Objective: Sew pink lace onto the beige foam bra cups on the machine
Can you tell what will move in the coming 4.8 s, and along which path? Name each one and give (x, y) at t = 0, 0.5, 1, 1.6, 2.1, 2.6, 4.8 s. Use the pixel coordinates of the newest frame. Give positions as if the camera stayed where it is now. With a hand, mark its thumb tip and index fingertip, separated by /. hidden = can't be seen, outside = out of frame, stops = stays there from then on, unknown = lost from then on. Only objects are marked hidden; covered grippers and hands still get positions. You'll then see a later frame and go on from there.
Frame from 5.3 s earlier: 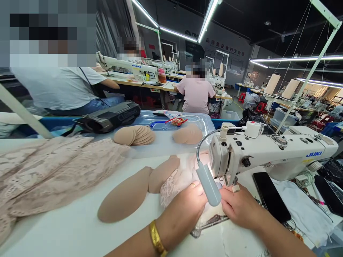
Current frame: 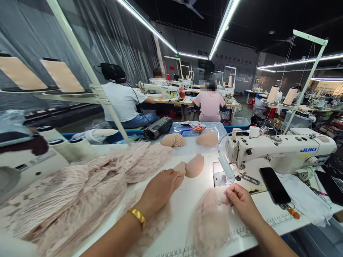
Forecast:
pink lace piece: (211, 220) (210, 223) (231, 238) (210, 193) (207, 185) (208, 185) (198, 200)
beige foam bra cup: (177, 173) (211, 198) (205, 234) (210, 196) (213, 190) (214, 190) (212, 212)
left hand: (179, 177)/(178, 183) (211, 190)/(207, 196) unknown
right hand: (226, 188)/(225, 198) (227, 187)/(224, 196) (223, 204)/(223, 206) (224, 196)/(225, 202) (233, 193)/(230, 198) (235, 193)/(230, 196) unknown

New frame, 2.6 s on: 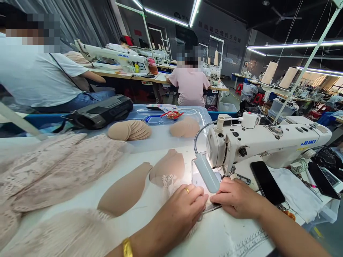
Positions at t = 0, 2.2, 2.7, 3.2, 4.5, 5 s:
pink lace piece: (185, 194) (165, 227) outside (178, 251) (214, 234) (215, 221)
beige foam bra cup: (193, 203) (186, 251) outside outside (209, 221) (212, 209)
left hand: (198, 203)/(204, 206) (162, 228)/(174, 220) (177, 244)/(186, 221) (184, 247)/(191, 221) (196, 256)/outside unknown

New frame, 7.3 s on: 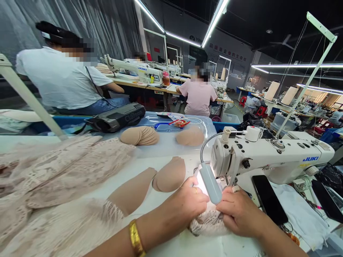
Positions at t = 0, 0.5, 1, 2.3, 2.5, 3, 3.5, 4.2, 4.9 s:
pink lace piece: (208, 218) (214, 207) (210, 206) (211, 199) (211, 199) (210, 198) (210, 195) (204, 188) (201, 173)
beige foam bra cup: (206, 201) (203, 191) (207, 192) (211, 200) (210, 200) (211, 201) (211, 199) (205, 190) (202, 172)
left hand: (206, 205)/(202, 218) (209, 198)/(212, 205) (197, 214)/(205, 211) (205, 203)/(201, 217) (203, 204)/(201, 214) (203, 203)/(200, 214) unknown
right hand: (227, 214)/(225, 218) (231, 197)/(221, 195) (232, 202)/(218, 193) (228, 200)/(216, 196) (227, 199)/(215, 193) (232, 194)/(223, 192) (231, 194)/(222, 192) (228, 210)/(223, 217) (225, 200)/(221, 204)

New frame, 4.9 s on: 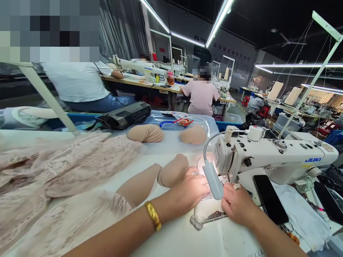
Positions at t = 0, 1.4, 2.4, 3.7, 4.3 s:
pink lace piece: (204, 170) (204, 161) stops
pink lace piece: (80, 218) outside (183, 244) (178, 198) (182, 205)
beige foam bra cup: (205, 170) (206, 160) stops
beige foam bra cup: (174, 170) (174, 170) (168, 192) (195, 202) (197, 204)
left hand: (205, 189)/(205, 198) outside (161, 191)/(159, 186) (192, 208)/(196, 221) (195, 205)/(203, 212)
right hand: (226, 198)/(223, 202) outside (211, 199)/(205, 208) (217, 203)/(215, 213) (224, 205)/(215, 209)

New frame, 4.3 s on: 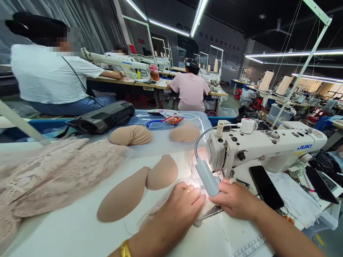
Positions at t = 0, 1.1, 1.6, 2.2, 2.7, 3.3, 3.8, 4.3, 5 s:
pink lace piece: (180, 203) (191, 195) (195, 194) (196, 194) (189, 183) (170, 235) (181, 250) (194, 232) (191, 233)
beige foam bra cup: (194, 201) (201, 199) (202, 197) (203, 197) (197, 186) (178, 255) outside (205, 235) (203, 246)
left hand: (191, 203)/(200, 209) (205, 196)/(203, 205) (205, 190)/(206, 196) (201, 189)/(205, 194) (191, 183)/(199, 191) (177, 247)/(185, 222) (172, 251)/(187, 217) unknown
right hand: (222, 199)/(213, 203) (223, 198)/(217, 201) (223, 196)/(219, 199) (225, 196)/(220, 199) (219, 196)/(217, 200) outside/(191, 238) (209, 252)/(212, 201) (212, 239)/(222, 198) (213, 240)/(220, 200)

